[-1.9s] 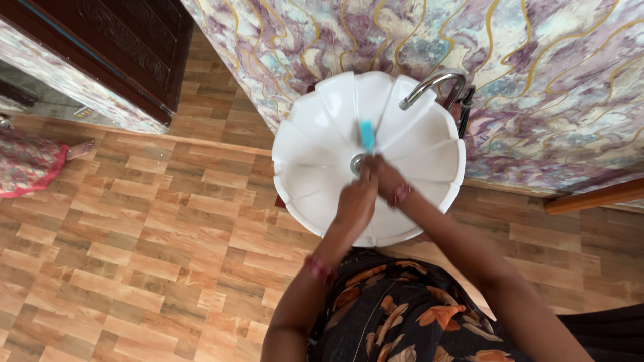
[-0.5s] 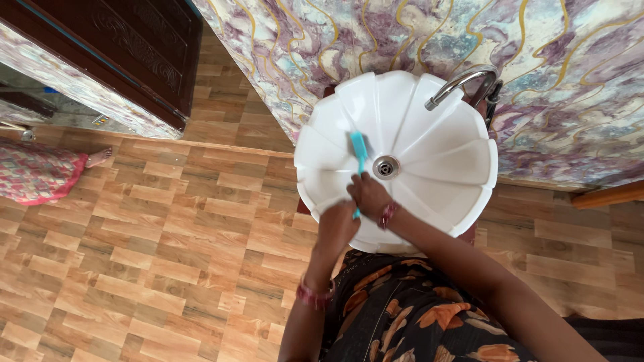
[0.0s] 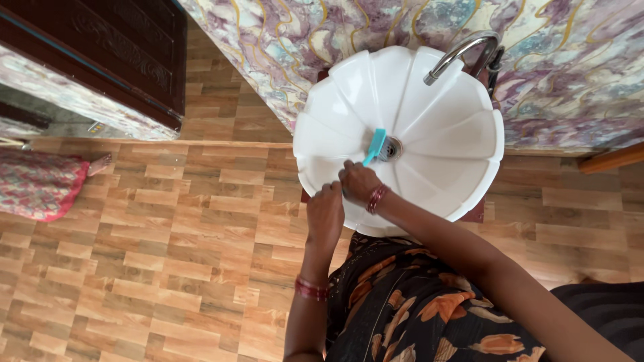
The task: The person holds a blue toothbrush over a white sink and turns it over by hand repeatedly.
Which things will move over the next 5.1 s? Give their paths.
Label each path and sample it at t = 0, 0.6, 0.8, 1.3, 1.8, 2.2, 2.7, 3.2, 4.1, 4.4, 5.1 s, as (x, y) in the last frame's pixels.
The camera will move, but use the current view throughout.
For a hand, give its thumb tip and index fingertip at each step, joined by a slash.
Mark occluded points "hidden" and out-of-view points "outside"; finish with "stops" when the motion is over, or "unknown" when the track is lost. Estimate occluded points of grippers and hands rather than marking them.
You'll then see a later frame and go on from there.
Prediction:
turquoise cleaning brush: (367, 160) (335, 172) (314, 177) (354, 188) (390, 183) (425, 200) (438, 190) (455, 193) (504, 188) (453, 170) (491, 128)
left hand: (336, 192)/(336, 190) (321, 185)/(315, 180) (321, 176)/(316, 172) (357, 195)/(347, 191) (401, 197)/(390, 194) (445, 208)/(427, 204) (457, 193)/(442, 194) (473, 202)/(453, 201) (521, 208)/(499, 198) (492, 199)/(475, 191) (492, 178)/(492, 171)
right hand: (343, 183)/(347, 179) (324, 187)/(325, 175) (319, 189)/(318, 170) (355, 199)/(347, 180) (386, 199)/(382, 182) (426, 212)/(428, 205) (435, 194)/(438, 191) (447, 195)/(453, 189) (493, 188)/(498, 181) (460, 182)/(463, 177) (482, 160)/(474, 146)

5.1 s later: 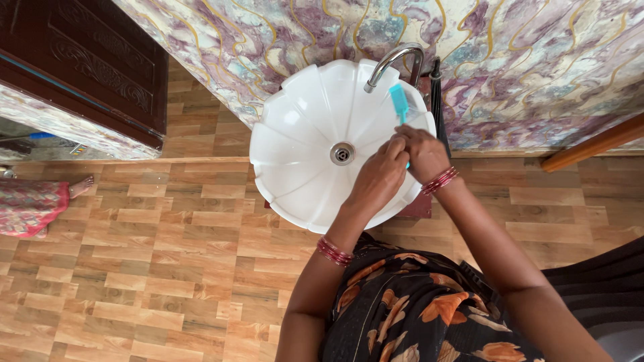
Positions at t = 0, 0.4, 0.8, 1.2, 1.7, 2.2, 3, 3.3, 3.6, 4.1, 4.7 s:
turquoise cleaning brush: (404, 124) (387, 116) (350, 144) (347, 158) (342, 152) (318, 137) (257, 148) (301, 156) (267, 163) (270, 180) (308, 176)
left hand: (402, 166)/(402, 160) (385, 160)/(389, 148) (364, 176)/(368, 155) (353, 197)/(355, 181) (343, 195)/(343, 169) (306, 182)/(303, 165) (247, 184)/(247, 179) (272, 189)/(271, 184) (260, 195)/(258, 190) (266, 205)/(260, 198) (309, 192)/(301, 188)
right hand: (405, 153)/(397, 141) (387, 146)/(379, 134) (361, 166)/(355, 157) (353, 179)/(347, 172) (345, 180)/(338, 170) (310, 171)/(308, 162) (257, 170)/(252, 162) (282, 178)/(285, 174) (266, 183)/(263, 175) (273, 199)/(268, 188) (312, 192)/(304, 177)

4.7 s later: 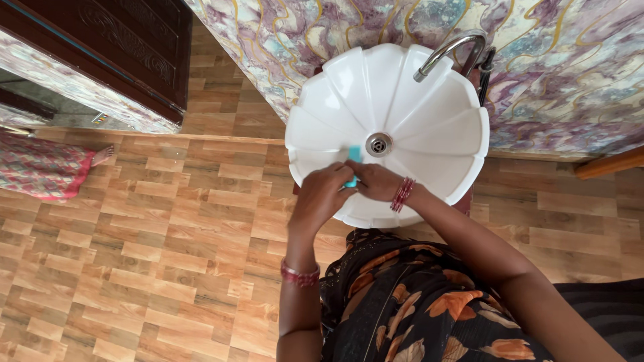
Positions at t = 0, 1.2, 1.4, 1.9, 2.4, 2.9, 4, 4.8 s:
turquoise cleaning brush: (352, 168) (393, 184) (402, 185) (423, 180) (438, 180) (446, 150) (398, 147) (380, 114)
left hand: (358, 186)/(349, 182) (402, 192)/(385, 188) (411, 197)/(397, 190) (435, 193)/(419, 187) (450, 194)/(435, 185) (447, 190)/(443, 181) (420, 190)/(419, 175) (395, 175)/(392, 150)
right hand: (351, 185)/(344, 169) (397, 191)/(392, 176) (403, 193)/(401, 175) (426, 187)/(422, 174) (447, 185)/(443, 177) (450, 176)/(449, 167) (420, 178)/(405, 163) (387, 145)/(380, 129)

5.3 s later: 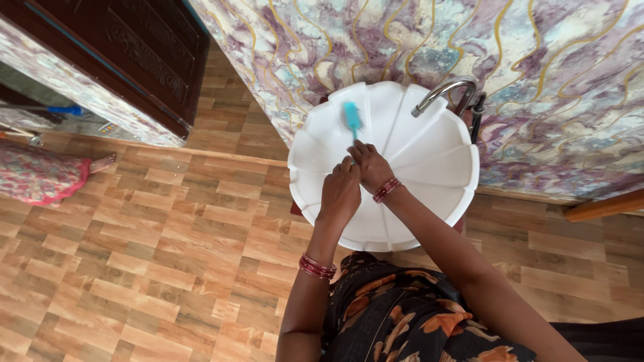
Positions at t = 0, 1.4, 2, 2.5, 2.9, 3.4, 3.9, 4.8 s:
turquoise cleaning brush: (355, 135) (315, 190) (346, 202) (367, 200) (383, 217) (415, 206) (436, 200) (462, 151)
left hand: (352, 183)/(354, 175) (305, 218)/(305, 212) (346, 220)/(339, 217) (369, 209)/(362, 204) (384, 215)/(373, 210) (413, 213)/(399, 207) (439, 209)/(423, 199) (453, 206)/(444, 197)
right hand: (356, 168)/(351, 159) (315, 211)/(309, 199) (345, 221)/(343, 212) (361, 213)/(363, 204) (385, 221)/(387, 210) (414, 214)/(414, 204) (434, 205)/(434, 195) (452, 185)/(445, 169)

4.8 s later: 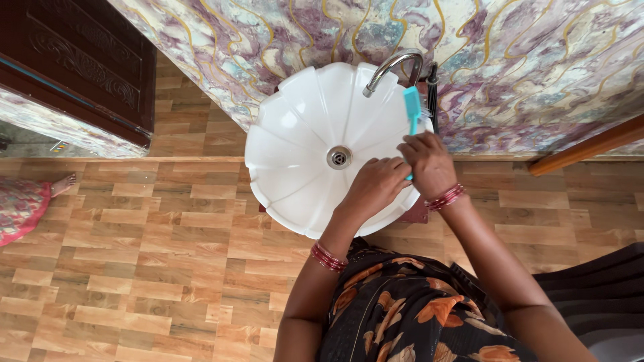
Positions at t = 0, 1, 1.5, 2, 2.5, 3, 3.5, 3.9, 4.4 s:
turquoise cleaning brush: (413, 129) (361, 127) (333, 127) (308, 131) (291, 142) (281, 159) (289, 183) (300, 204) (336, 203)
left hand: (410, 184)/(400, 177) (358, 175)/(367, 160) (338, 171)/(342, 161) (304, 177)/(305, 160) (271, 184)/(276, 175) (256, 191)/(264, 186) (265, 205)/(276, 202) (293, 231)/(285, 225) (332, 212)/(326, 204)
right hand: (409, 163)/(400, 149) (364, 155)/(355, 147) (339, 153)/(332, 143) (309, 161)/(303, 152) (287, 171)/(282, 165) (274, 188)/(269, 179) (276, 200)/(278, 195) (305, 225)/(303, 214) (331, 208)/(335, 205)

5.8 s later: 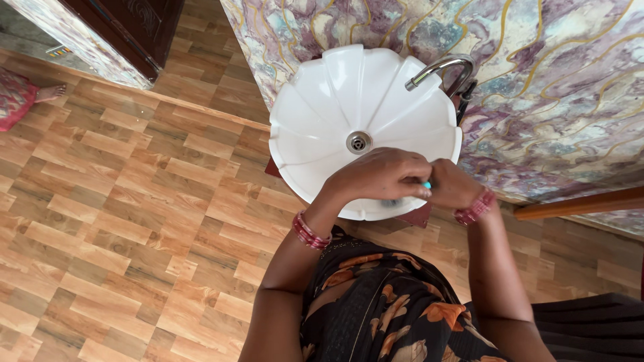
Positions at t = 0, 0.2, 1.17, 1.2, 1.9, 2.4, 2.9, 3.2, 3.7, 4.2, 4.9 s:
turquoise cleaning brush: (421, 187) (382, 157) (381, 159) (381, 158) (427, 128) (411, 113) (395, 99) (367, 132) (358, 125) (343, 136) (300, 141)
left hand: (419, 196)/(407, 182) (414, 189)/(404, 181) (415, 190)/(409, 181) (412, 190)/(406, 181) (419, 163)/(433, 156) (399, 158)/(415, 150) (378, 159)/(393, 138) (353, 159)/(366, 147) (324, 148)/(331, 140) (295, 141)/(306, 131) (287, 163)/(287, 151)
right hand: (418, 194)/(422, 187) (398, 180)/(392, 163) (401, 183)/(399, 170) (399, 182)/(396, 168) (417, 158)/(412, 145) (408, 142)/(403, 127) (393, 131)/(389, 115) (355, 155)/(353, 151) (332, 146)/(334, 144) (308, 150)/(309, 147) (288, 162)/(284, 151)

